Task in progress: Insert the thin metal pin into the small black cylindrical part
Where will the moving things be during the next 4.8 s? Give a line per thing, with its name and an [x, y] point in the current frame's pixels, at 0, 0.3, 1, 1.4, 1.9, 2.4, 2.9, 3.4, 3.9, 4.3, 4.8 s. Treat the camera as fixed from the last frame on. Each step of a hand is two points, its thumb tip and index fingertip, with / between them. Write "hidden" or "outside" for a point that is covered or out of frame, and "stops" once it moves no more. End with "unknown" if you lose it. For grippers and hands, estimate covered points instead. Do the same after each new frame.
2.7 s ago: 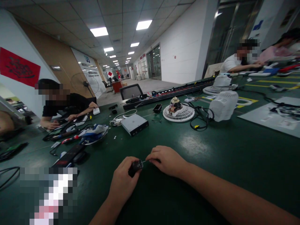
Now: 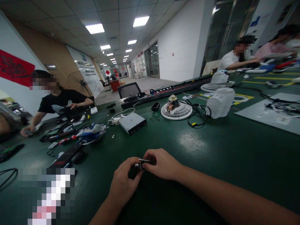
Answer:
small round metal cap: [142, 166] [138, 161] [143, 164] [148, 169] [147, 168] [145, 167] [144, 166] [141, 168] [140, 163] [142, 165] hidden
left hand: [140, 169]/[141, 162] [136, 166]/[134, 158] [139, 169]/[141, 160] [140, 169]/[142, 161] [135, 165]/[134, 156] [141, 171]/[139, 161] [141, 172]/[141, 167] [139, 172]/[138, 170] [137, 169]/[136, 162] [138, 171]/[139, 164] [137, 168]/[137, 162]
right hand: [144, 165]/[145, 162] [149, 158]/[146, 157] [150, 162]/[148, 161] [150, 162]/[149, 162] [148, 171]/[147, 165] [144, 162]/[139, 161] [145, 165]/[146, 162] [143, 167]/[144, 165] [151, 161]/[149, 160] [152, 162]/[151, 162] [151, 160]/[151, 157]

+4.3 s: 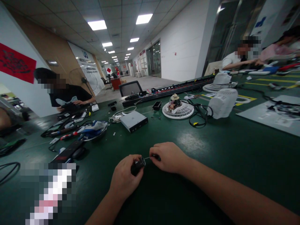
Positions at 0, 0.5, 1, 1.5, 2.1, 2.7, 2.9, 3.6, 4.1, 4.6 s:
small black cylindrical part: [138, 166] [137, 164] [133, 161] [139, 169] [138, 168] [134, 162] [135, 163] [136, 164] [135, 162] [137, 166]
thin metal pin tool with black handle: [153, 156] [152, 154] [151, 151] [149, 155] [150, 155] [153, 152] [152, 157] [156, 150] [152, 152] [151, 150]
small round metal cap: [143, 162] hidden hidden hidden [144, 163] [139, 158] [140, 159] [151, 162] [147, 161] [144, 161]
left hand: [139, 168]/[140, 162] [139, 165]/[139, 160] [137, 161]/[134, 155] [142, 169]/[143, 166] [140, 169]/[141, 167] [136, 163]/[135, 159] [137, 164]/[136, 161] [138, 164]/[137, 160] [138, 163]/[136, 158] [141, 167]/[139, 166]
right hand: [153, 159]/[152, 160] [152, 157]/[152, 154] [148, 158]/[148, 157] [146, 163]/[143, 163] [146, 163]/[146, 161] [152, 155]/[149, 153] [153, 158]/[149, 158] [154, 152]/[154, 153] [149, 159]/[148, 158] [146, 161]/[145, 160]

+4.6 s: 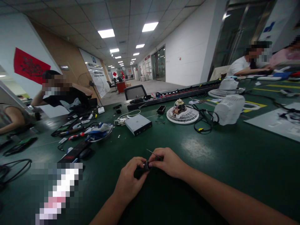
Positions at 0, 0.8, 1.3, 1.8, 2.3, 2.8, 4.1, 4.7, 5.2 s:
small black cylindrical part: [142, 169] [139, 167] [144, 162] [134, 159] [143, 166] [142, 163] [141, 167] stops
thin metal pin tool with black handle: [155, 154] [154, 159] [156, 157] [157, 157] [154, 158] [154, 153] [158, 161] [158, 157] [158, 158]
left hand: [145, 171]/[143, 170] [140, 167]/[141, 164] [140, 167]/[145, 167] [136, 162]/[135, 156] [145, 170]/[144, 169] [142, 167]/[140, 166] [141, 169]/[142, 167] stops
right hand: [150, 165]/[149, 164] [158, 159]/[152, 161] [159, 157]/[155, 159] [156, 162]/[157, 159] [151, 164]/[149, 162] [154, 159]/[151, 156] [158, 162]/[154, 163] [159, 161]/[157, 162] [159, 162]/[157, 163]

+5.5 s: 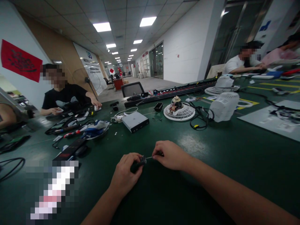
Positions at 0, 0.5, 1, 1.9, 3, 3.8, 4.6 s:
small black cylindrical part: [138, 164] [138, 163] [139, 163] [134, 159] [143, 164] [135, 162] [136, 163]
thin metal pin tool with black handle: [155, 156] [154, 155] [154, 156] [152, 155] [150, 153] [148, 156] [152, 155]
left hand: [139, 166]/[140, 164] [139, 166]/[141, 164] [139, 166]/[141, 163] [136, 161]/[134, 151] [145, 171]/[147, 159] [139, 164]/[137, 157] [139, 164]/[139, 158]
right hand: [155, 158]/[153, 159] [154, 158]/[153, 159] [155, 158]/[153, 159] [152, 157]/[150, 156] [148, 162]/[149, 158] [153, 155]/[147, 154] [153, 156]/[153, 156]

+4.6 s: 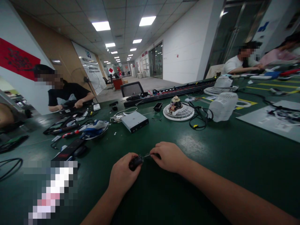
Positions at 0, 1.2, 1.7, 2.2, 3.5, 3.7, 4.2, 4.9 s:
thin metal pin tool with black handle: [152, 155] [147, 153] [148, 149] [149, 155] [147, 161] [149, 155] [150, 152] [149, 150]
right hand: [153, 155]/[152, 156] [146, 160]/[144, 159] [145, 160]/[145, 152] [152, 155]/[148, 154] [146, 166]/[148, 159] [149, 157]/[147, 157] [147, 160]/[148, 157] [151, 152]/[146, 150]

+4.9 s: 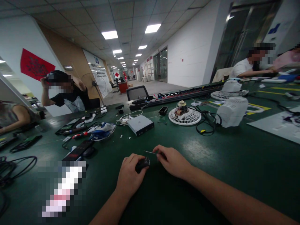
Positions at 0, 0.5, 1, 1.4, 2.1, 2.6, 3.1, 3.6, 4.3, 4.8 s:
small black cylindrical part: [142, 164] [142, 164] [143, 165] [138, 162] [147, 168] [144, 166] [144, 166] [140, 163] [146, 170] [146, 169]
thin metal pin tool with black handle: [155, 153] [156, 158] [158, 160] [156, 166] [157, 156] [157, 155] [157, 160] [158, 161] [158, 156] [157, 157]
small round metal cap: [148, 161] [148, 161] [155, 168] hidden hidden [150, 163] [153, 167] [155, 172] [154, 168] [153, 166]
left hand: [145, 167]/[146, 160] [145, 166]/[146, 159] [144, 166]/[146, 159] [140, 163]/[141, 157] [149, 172]/[151, 162] [146, 167]/[146, 161] [146, 170]/[146, 163] [143, 165]/[141, 159] [150, 174]/[150, 166] [149, 173]/[149, 162]
right hand: [157, 156]/[153, 154] [161, 158]/[156, 160] [161, 160]/[158, 161] [155, 171]/[155, 167] [155, 164]/[155, 163] [156, 158]/[154, 157] [158, 162]/[155, 162] [155, 166]/[159, 165] [154, 164]/[154, 163] [152, 165]/[154, 166]

